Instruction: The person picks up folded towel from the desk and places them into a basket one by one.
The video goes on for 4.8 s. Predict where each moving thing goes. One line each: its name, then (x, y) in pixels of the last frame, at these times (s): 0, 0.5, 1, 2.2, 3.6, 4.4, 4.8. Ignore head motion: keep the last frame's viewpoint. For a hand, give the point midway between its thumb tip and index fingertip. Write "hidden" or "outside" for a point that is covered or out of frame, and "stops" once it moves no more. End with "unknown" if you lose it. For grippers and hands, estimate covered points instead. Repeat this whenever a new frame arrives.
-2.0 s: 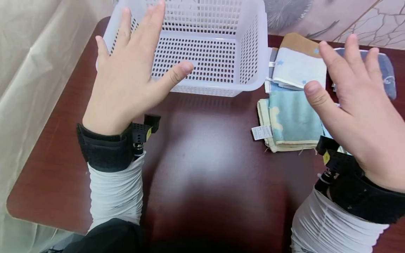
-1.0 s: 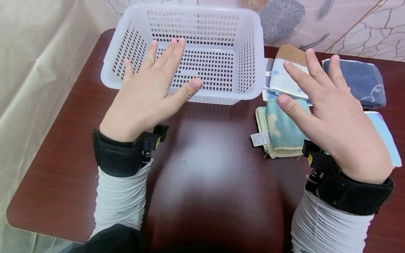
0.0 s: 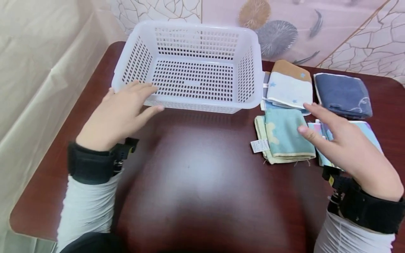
mint green and yellow towel: (286, 136) (286, 136) (286, 136) (266, 141) (212, 148) (201, 147) (201, 147)
left hand: (165, 98) (144, 99) (142, 97) (141, 97) (140, 96) (141, 96) (142, 114)
right hand: (305, 115) (309, 126) (294, 127) (276, 125) (228, 133) (222, 129) (241, 133)

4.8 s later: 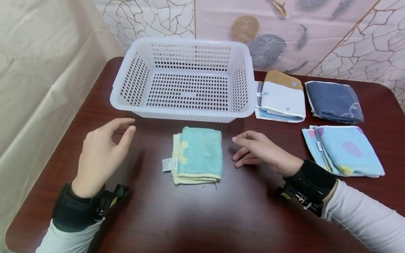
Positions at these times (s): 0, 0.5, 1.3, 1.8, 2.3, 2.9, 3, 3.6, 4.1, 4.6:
mint green and yellow towel: (198, 155) (198, 155) (198, 154) (200, 154) (205, 155) (206, 153) (207, 152) (208, 138) (209, 114) (202, 81)
left hand: (140, 124) (168, 138) (180, 145) (195, 150) (199, 152) (200, 148) (199, 147) (200, 135) (199, 108) (194, 81)
right hand: (237, 140) (232, 144) (217, 146) (206, 147) (211, 146) (213, 143) (214, 141) (217, 129) (217, 105) (211, 80)

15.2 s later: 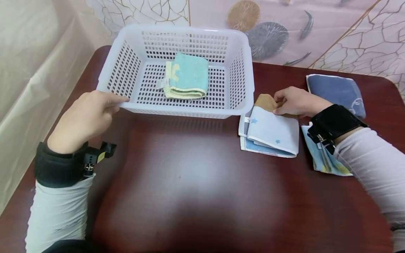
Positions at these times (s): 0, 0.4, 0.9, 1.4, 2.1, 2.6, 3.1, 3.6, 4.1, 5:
white and brown star towel: (271, 126) (268, 136) (264, 146) (255, 153) (221, 154) (214, 153) (203, 159) (187, 163) (182, 161) (183, 160)
left hand: (129, 103) (129, 102) (128, 102) (128, 102) (128, 102) (129, 102) (128, 102) (129, 102) (132, 103) (142, 138)
right hand: (276, 109) (273, 118) (270, 128) (260, 133) (226, 133) (223, 135) (209, 138) (193, 140) (190, 137) (226, 134)

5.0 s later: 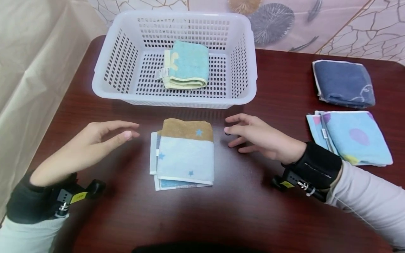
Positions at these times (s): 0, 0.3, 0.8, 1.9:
left hand: (140, 132) (153, 133) (146, 145) unknown
right hand: (228, 126) (228, 132) (219, 139) unknown

